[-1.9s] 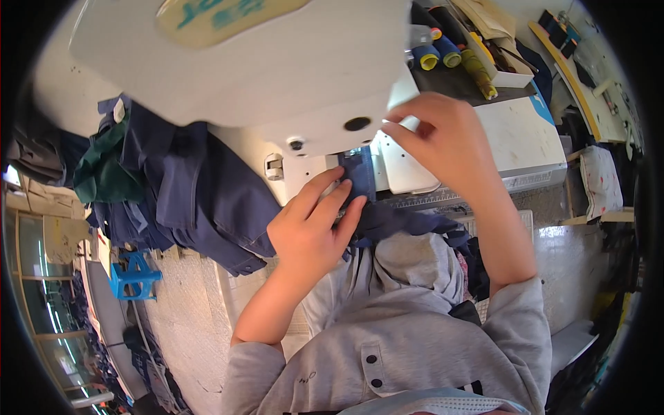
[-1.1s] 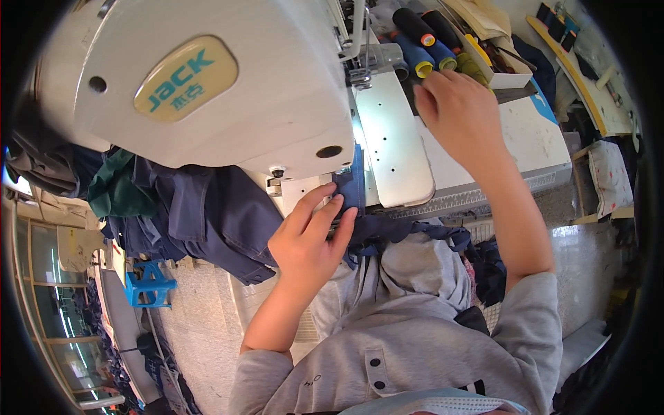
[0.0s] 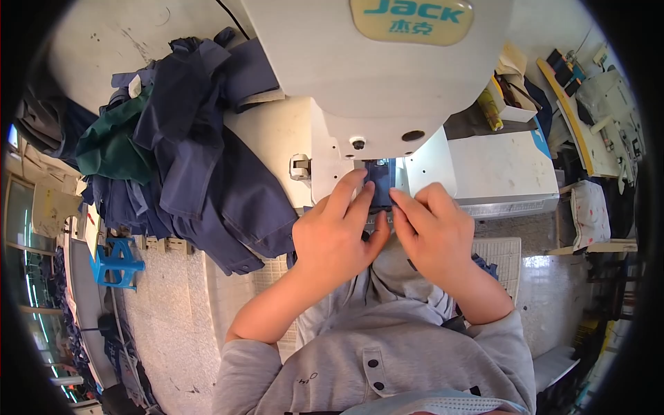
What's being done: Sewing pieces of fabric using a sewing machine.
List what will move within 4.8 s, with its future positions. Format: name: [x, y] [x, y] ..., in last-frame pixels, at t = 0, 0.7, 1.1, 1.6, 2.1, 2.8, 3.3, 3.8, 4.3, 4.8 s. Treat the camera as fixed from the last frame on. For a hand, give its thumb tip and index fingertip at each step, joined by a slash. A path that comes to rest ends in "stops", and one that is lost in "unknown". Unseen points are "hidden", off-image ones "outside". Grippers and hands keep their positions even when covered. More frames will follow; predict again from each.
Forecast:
left hand: [375, 211]/[367, 186] [373, 206]/[369, 185] [373, 209]/[371, 188] [372, 210]/[371, 189] [371, 207]/[371, 186] [370, 213]/[372, 194] [370, 213]/[372, 193] [371, 215]/[373, 194] [366, 218]/[366, 197] [359, 219]/[354, 213]
right hand: [397, 212]/[396, 190] [400, 204]/[397, 190] [400, 207]/[396, 191] [402, 206]/[398, 193] [403, 203]/[398, 190] [401, 208]/[397, 194] [401, 208]/[396, 194] [401, 212]/[398, 195] [385, 215]/[392, 199] [382, 213]/[396, 204]

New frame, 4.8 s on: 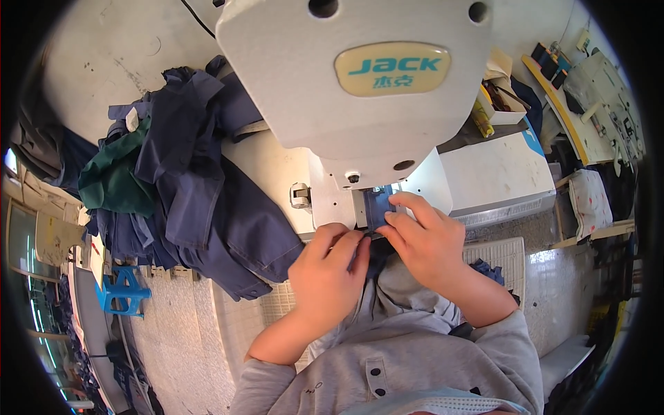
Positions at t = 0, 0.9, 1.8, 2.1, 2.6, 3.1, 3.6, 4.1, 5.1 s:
navy blue fabric strip: [380, 210] [376, 208] [377, 210] [378, 212] [379, 217] [379, 216] [378, 212] [379, 212] [377, 224]
left hand: [360, 240]/[355, 235] [194, 34]/outside [148, 51]/outside [170, 77]/outside unknown
right hand: [382, 231]/[394, 222] [377, 229]/[388, 218] [379, 233]/[391, 221] [381, 238]/[392, 225] [382, 245]/[392, 231] [382, 242]/[392, 227] [381, 236]/[391, 221] [382, 235]/[391, 221] [398, 254]/[404, 239]

